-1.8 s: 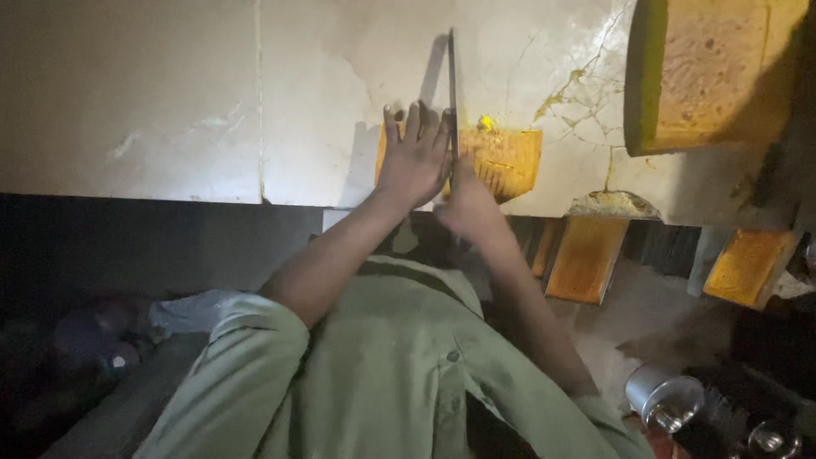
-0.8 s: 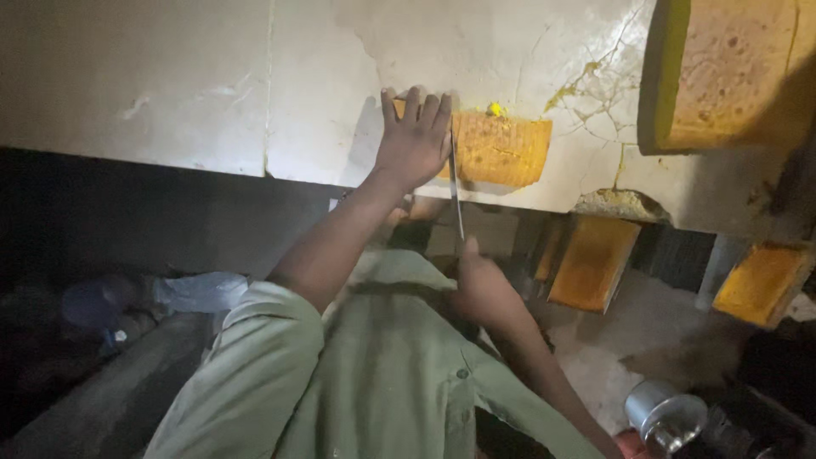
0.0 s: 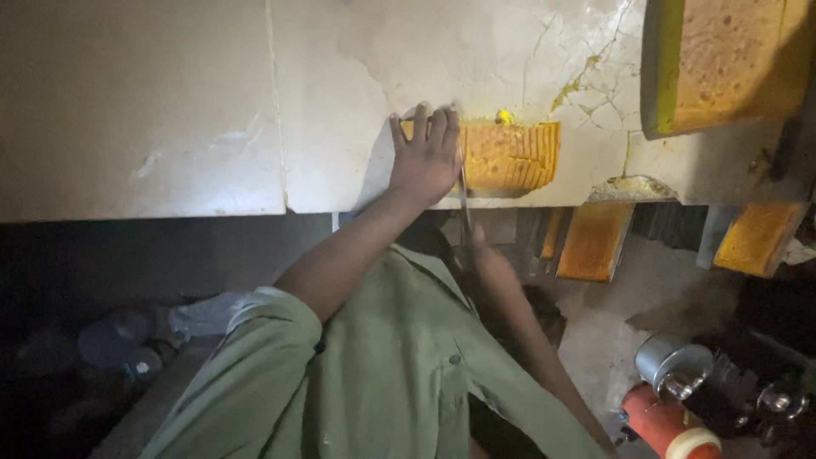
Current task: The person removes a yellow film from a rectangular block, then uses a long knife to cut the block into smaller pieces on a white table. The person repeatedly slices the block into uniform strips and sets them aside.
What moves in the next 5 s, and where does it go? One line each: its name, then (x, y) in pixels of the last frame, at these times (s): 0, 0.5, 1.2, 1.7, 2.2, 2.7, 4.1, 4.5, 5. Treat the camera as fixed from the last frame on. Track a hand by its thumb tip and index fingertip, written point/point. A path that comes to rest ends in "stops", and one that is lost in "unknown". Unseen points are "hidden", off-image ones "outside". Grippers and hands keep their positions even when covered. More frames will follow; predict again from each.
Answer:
long knife: (464, 198) (459, 163) (453, 158) (444, 103) (440, 159) (449, 186) (426, 153) (421, 121) (428, 188)
left hand: (457, 155)/(449, 110) (449, 149)/(443, 109) (443, 149)/(438, 107) (436, 146)/(431, 102) (437, 151)/(426, 105) (429, 146)/(423, 105) (416, 146)/(409, 101) (412, 146)/(407, 99) (410, 150)/(405, 106)
right hand: (463, 268)/(476, 229) (451, 257)/(473, 212) (453, 255)/(469, 205) (439, 200)/(455, 164) (448, 252)/(459, 214) (447, 264)/(461, 231) (418, 255)/(441, 210) (414, 217)/(439, 168) (419, 288)/(435, 240)

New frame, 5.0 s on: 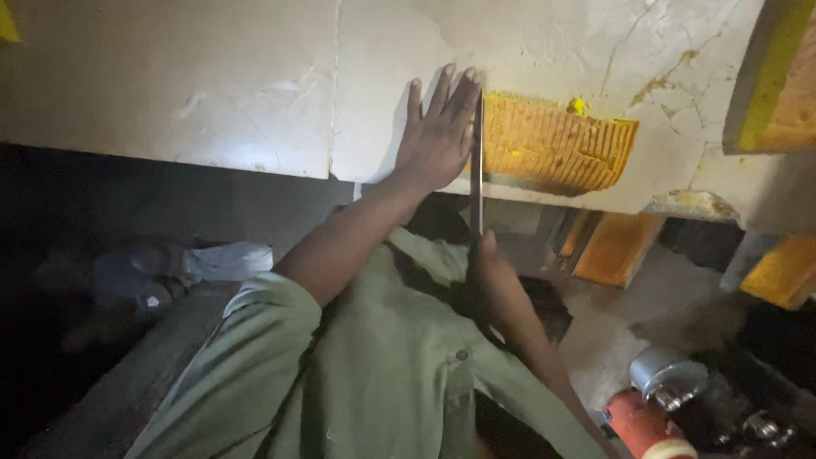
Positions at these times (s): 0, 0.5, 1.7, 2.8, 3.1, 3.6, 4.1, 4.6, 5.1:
long knife: (478, 172) (561, 81) outside (693, 154) (692, 178) (691, 206) (780, 109) (736, 91) (766, 94)
rectangular yellow-orange cake block: (548, 145) (548, 142) outside outside stops
rectangular yellow-orange cake block: (778, 79) (778, 79) (778, 79) (778, 79) (778, 79) (778, 79) (763, 87) (633, 128) (674, 137)
left hand: (471, 129)/(476, 78) (440, 120)/(446, 92) (274, 8)/outside (454, 122)/(437, 66) (581, 195)/(592, 145) (730, 59)/(756, 13) (781, 25)/outside (574, 163)/(559, 127) (676, 188)/(713, 126)
right hand: (451, 275)/(476, 227) (526, 198)/(550, 162) outside (658, 223)/(660, 220) (597, 279)/(615, 264) (660, 247)/(661, 244) (722, 170)/(730, 160) (694, 172)/(692, 159) (723, 159)/(714, 156)

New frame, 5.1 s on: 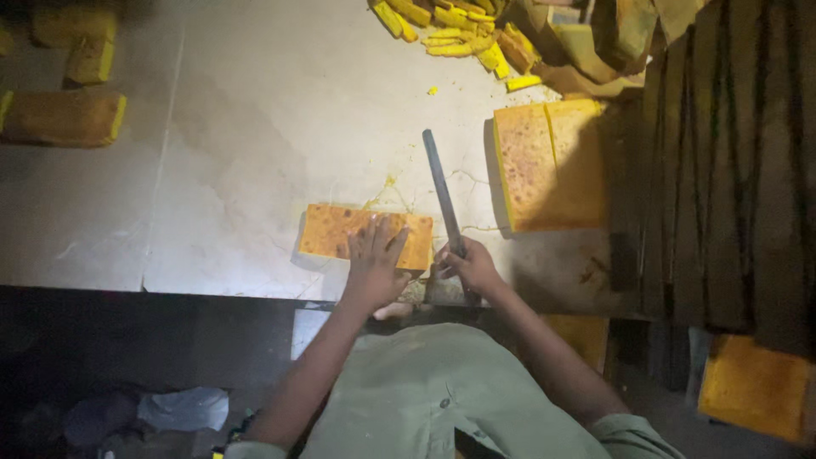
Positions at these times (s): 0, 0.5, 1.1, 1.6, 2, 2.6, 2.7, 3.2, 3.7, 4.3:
long knife: (445, 201) (456, 223) (388, 287) (373, 270) (385, 262) (438, 311) (436, 301) (377, 262) (383, 272) (350, 225)
rectangular yellow-orange cake block: (367, 237) (360, 244) (303, 264) (303, 267) (303, 267) (302, 263) (302, 257) (284, 206) (296, 211) (298, 212)
left hand: (407, 278)/(405, 227) (375, 279)/(391, 222) (349, 284)/(353, 236) (366, 266)/(362, 231) (365, 272)/(363, 232) (359, 291)/(373, 264) (351, 277)/(363, 255) (272, 174)/(270, 149) (296, 160)/(294, 136) (319, 178)/(319, 146)
right hand: (439, 251)/(437, 250) (426, 277)/(434, 274) (375, 351)/(391, 336) (368, 333)/(383, 317) (374, 339)/(388, 322) (421, 373)/(439, 365) (421, 361)/(439, 363) (357, 326)/(376, 317) (356, 335)/(373, 330) (338, 288)/(354, 271)

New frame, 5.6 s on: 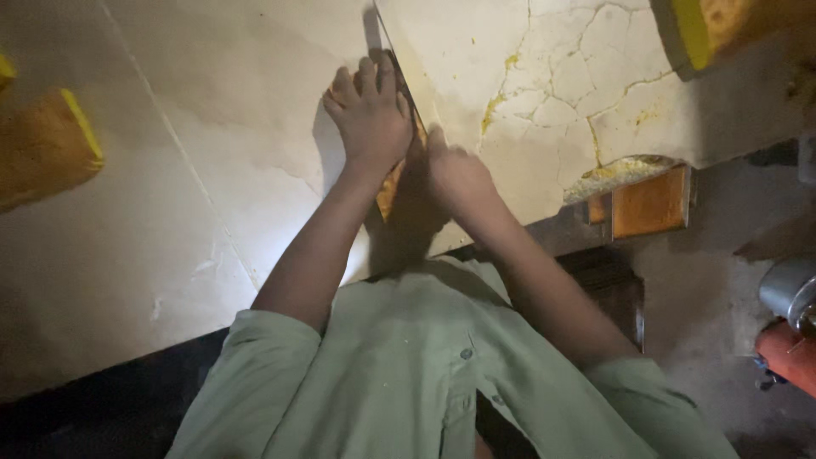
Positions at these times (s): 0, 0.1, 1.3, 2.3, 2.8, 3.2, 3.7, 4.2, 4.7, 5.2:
long knife: (405, 83) (403, 79) (408, 103) (430, 158) (441, 198) (461, 164) (430, 245) outside (545, 148) (507, 199)
rectangular yellow-orange cake block: (393, 143) (391, 142) (382, 141) (390, 148) (392, 151) (391, 148) (247, 15) (273, 42) (455, 206) (428, 218)
thin yellow strip of cake trimming: hidden hidden (404, 84) (404, 84) (404, 84) (419, 93) (437, 113) hidden hidden hidden
left hand: (402, 95)/(381, 46) (401, 95)/(382, 47) (403, 172)/(400, 133) (417, 176)/(399, 137) (416, 173)/(399, 132) (444, 220)/(448, 187) (270, 87)/(238, 40) (320, 52)/outside (492, 223)/(497, 158) (491, 205)/(472, 154)
right hand: (435, 173)/(444, 149) (433, 170)/(442, 145) (442, 197)/(449, 171) (445, 239)/(457, 196) (459, 268)/(465, 242) (480, 241)/(485, 225) (506, 238)/(500, 226) (598, 66)/(610, 73) (568, 221)/(566, 207) (527, 277)/(538, 241)

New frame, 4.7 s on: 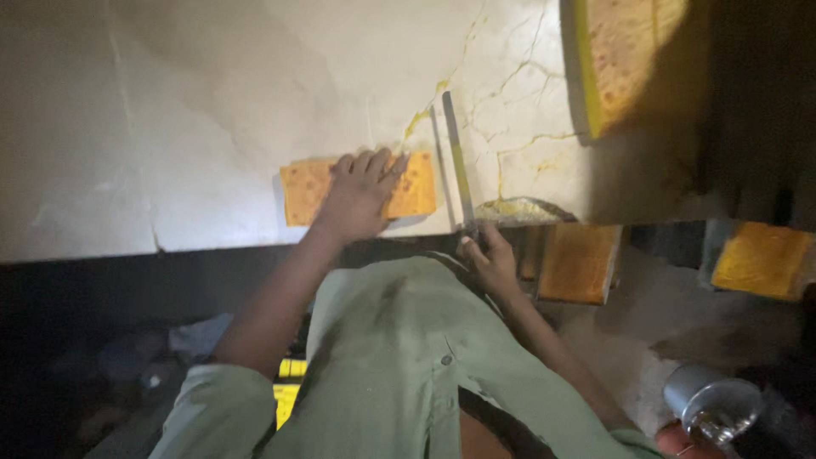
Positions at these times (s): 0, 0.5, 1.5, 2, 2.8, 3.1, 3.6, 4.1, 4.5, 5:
long knife: (459, 168) (419, 206) (408, 143) (414, 199) (409, 192) (384, 136) (402, 165) (402, 224) (376, 131) (396, 176)
rectangular yellow-orange cake block: (358, 189) (333, 193) (338, 191) (341, 193) (344, 191) (341, 189) (345, 190) stops
left hand: (391, 216)/(405, 156) (393, 199)/(384, 147) (397, 185)/(389, 142) (397, 187)/(385, 149) (392, 190)/(382, 149) (384, 183)/(375, 143) (386, 186)/(375, 145) (382, 187)/(371, 148) (379, 180)/(367, 139) (376, 185)/(364, 145)
right hand: (464, 239)/(467, 227) (419, 283)/(437, 253) (409, 236)/(429, 200) (421, 279)/(439, 256) (416, 279)/(428, 243) (386, 236)/(404, 204) (405, 257)/(420, 222) (396, 318)/(413, 277) (379, 234)/(402, 194) (404, 262)/(415, 231)

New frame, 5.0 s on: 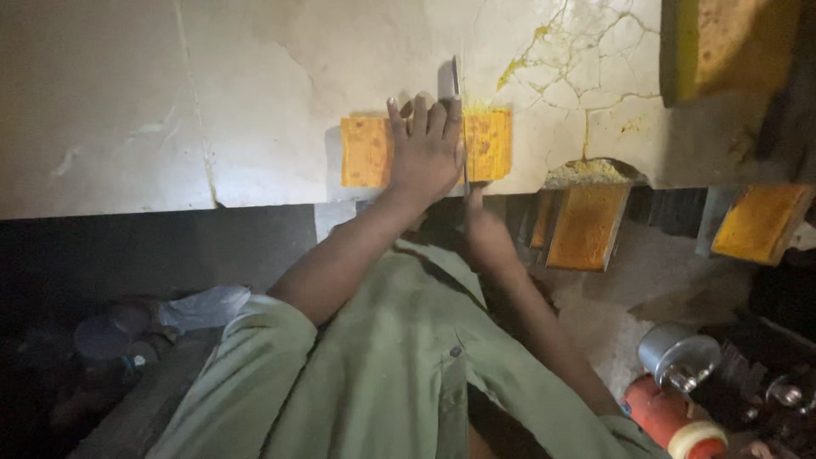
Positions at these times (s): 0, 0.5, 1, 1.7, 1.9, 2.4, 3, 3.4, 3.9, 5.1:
long knife: (463, 138) (473, 194) (452, 104) (445, 89) (466, 190) (436, 91) (435, 93) (445, 177) (435, 138) (423, 133)
left hand: (458, 145)/(449, 100) (454, 146)/(446, 100) (449, 141)/(439, 95) (442, 141)/(433, 94) (442, 146)/(433, 101) (438, 141)/(427, 94) (433, 139)/(422, 91) (430, 148)/(419, 102) (424, 140)/(413, 97) (416, 142)/(402, 97)
right hand: (466, 229)/(479, 197) (465, 290)/(487, 249) (444, 212)/(465, 171) (446, 206)/(460, 165) (472, 267)/(481, 242) (428, 211)/(452, 167) (430, 199)/(448, 156) (448, 271)/(465, 234) (441, 240)/(458, 202) (434, 230)/(447, 183)

